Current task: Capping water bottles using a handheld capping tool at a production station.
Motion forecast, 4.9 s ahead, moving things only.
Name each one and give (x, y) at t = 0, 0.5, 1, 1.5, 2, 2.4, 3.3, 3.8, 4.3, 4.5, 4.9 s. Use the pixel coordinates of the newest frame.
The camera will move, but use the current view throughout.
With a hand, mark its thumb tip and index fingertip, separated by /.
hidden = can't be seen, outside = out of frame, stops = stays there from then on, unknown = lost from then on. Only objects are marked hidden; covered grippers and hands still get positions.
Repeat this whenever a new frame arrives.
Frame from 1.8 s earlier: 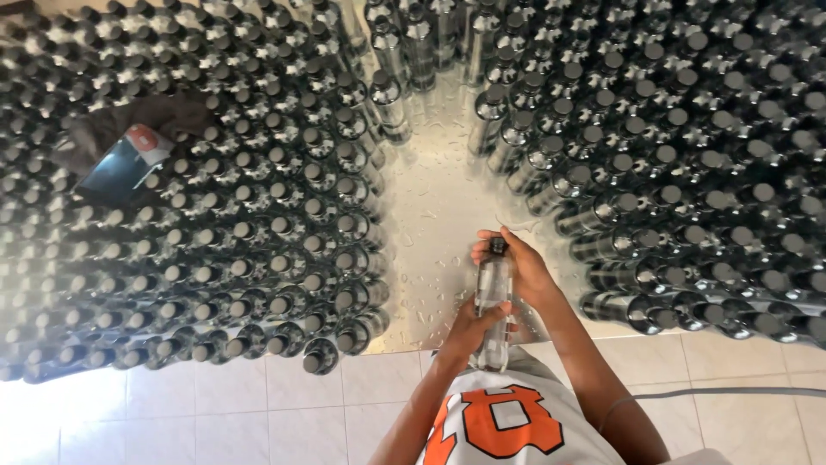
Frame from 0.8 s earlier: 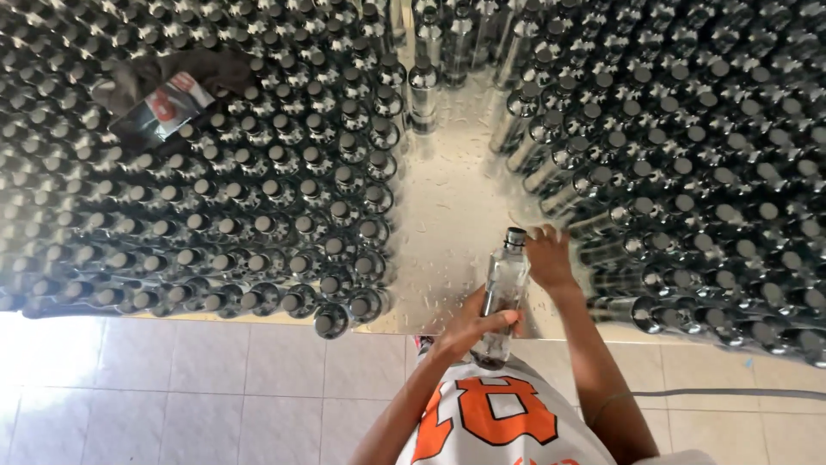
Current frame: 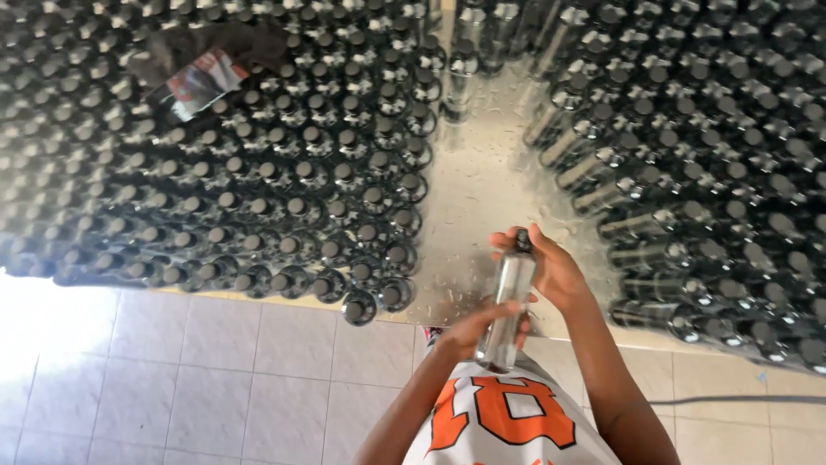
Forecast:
clear water bottle with black cap: (507, 301) (509, 298) (513, 303) (517, 295) (524, 317) (516, 310) (511, 313) (506, 292) (501, 222) (480, 167) (457, 110)
left hand: (519, 302)/(522, 306) (523, 309)/(518, 301) (524, 310)/(530, 312) (536, 317)/(520, 297) (512, 310)/(555, 331) (529, 315)/(535, 316) (518, 308)/(530, 321) (508, 315)/(491, 297) (505, 252)/(478, 214) (508, 272)/(470, 224) (517, 303)/(497, 260)
right hand: (534, 226)/(505, 232) (545, 233)/(523, 233) (561, 232)/(515, 233) (559, 237)/(528, 237) (582, 244)/(531, 239) (540, 235)/(526, 250) (547, 244)/(532, 252) (531, 254)/(518, 257) (503, 205)/(514, 192) (465, 163)/(486, 132) (440, 110)/(465, 78)

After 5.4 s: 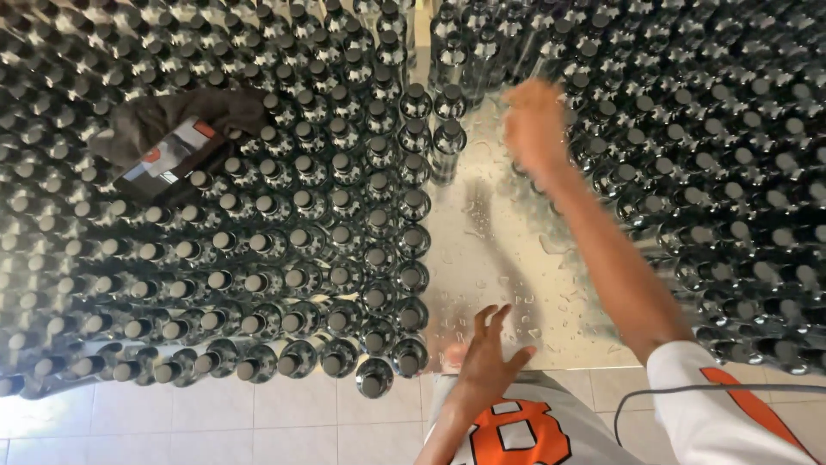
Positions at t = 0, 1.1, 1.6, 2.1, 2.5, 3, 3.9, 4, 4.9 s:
clear water bottle with black cap: hidden (512, 228) (542, 323) (528, 333) (532, 335) (543, 338) (514, 328) (523, 335) (536, 348)
left hand: (531, 347)/(508, 306) (532, 337)/(501, 287) (569, 330)/(559, 320) (556, 328)/(552, 329) (564, 337)/(557, 334) (567, 359)/(564, 349) (537, 335)/(540, 332) (541, 340)/(547, 338) (557, 350)/(559, 356)
right hand: (523, 118)/(511, 106) (510, 228)/(515, 216) (538, 261)/(525, 259) (531, 253)/(505, 258) (532, 254)/(507, 260) (556, 283)/(552, 271) (556, 270)/(524, 263) (560, 261)/(521, 256) (566, 266)/(525, 273)

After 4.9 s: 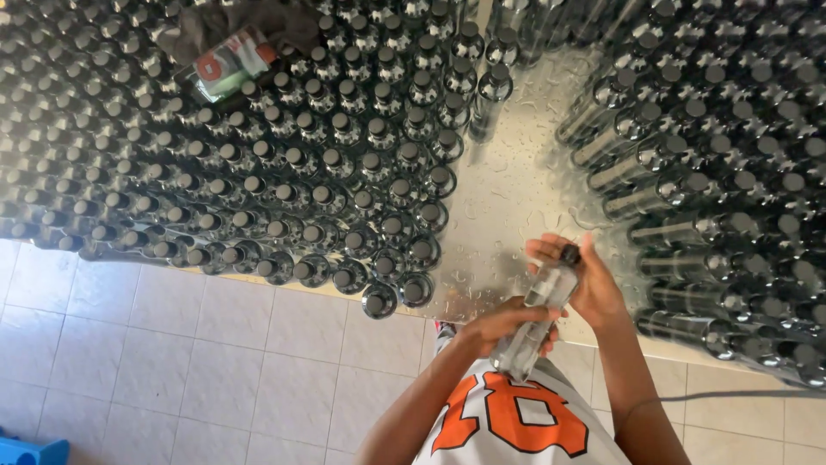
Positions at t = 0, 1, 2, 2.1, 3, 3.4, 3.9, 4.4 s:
clear water bottle with black cap: (538, 313) (539, 317) (529, 288) (534, 271) (483, 140) stops
left hand: (558, 313)/(559, 320) (549, 302)/(562, 326) (546, 281)/(533, 265) (555, 271)/(543, 253) (513, 290)/(498, 249) (512, 293)/(499, 254) (517, 290)/(505, 254) (551, 304)/(533, 239)
right hand: (587, 237)/(544, 239) (595, 238)/(547, 236) (572, 243)/(560, 251) (581, 233)/(571, 245) (474, 145)/(497, 108) (527, 132)/(539, 99) (574, 115)/(596, 113) (566, 252)/(563, 238)

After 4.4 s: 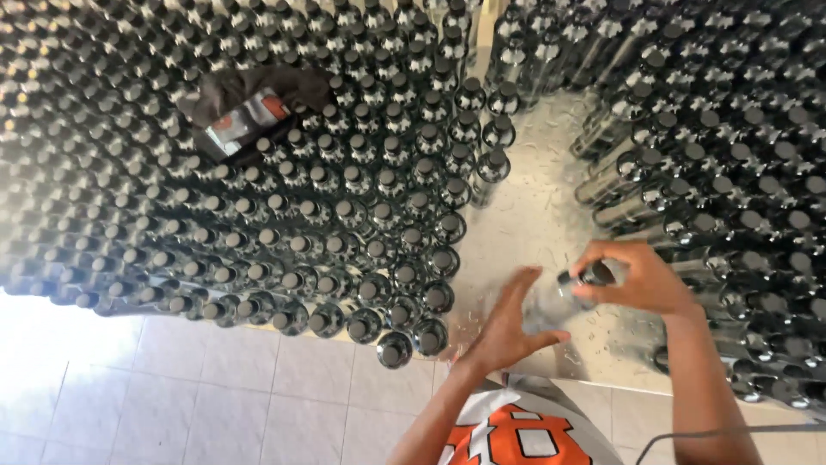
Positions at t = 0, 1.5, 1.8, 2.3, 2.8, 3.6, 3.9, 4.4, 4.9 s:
clear water bottle with black cap: (563, 297) (542, 326) (546, 329) (545, 340) (547, 328) (550, 329) (559, 347) (550, 342) (555, 358)
left hand: (567, 342)/(544, 275) (565, 334)/(557, 330) (564, 343)/(571, 336) (558, 347)/(566, 343) (567, 349)/(544, 324) (573, 356)/(549, 334) (581, 359)/(581, 357) (567, 362)/(564, 354) (562, 348)/(574, 372)
right hand: (579, 288)/(574, 273) (573, 269)/(560, 264) (587, 264)/(561, 260) (571, 264)/(538, 265) (581, 280)/(573, 277) (580, 276)/(558, 278) (618, 273)/(564, 265) (589, 280)/(563, 283) (609, 284)/(575, 283)

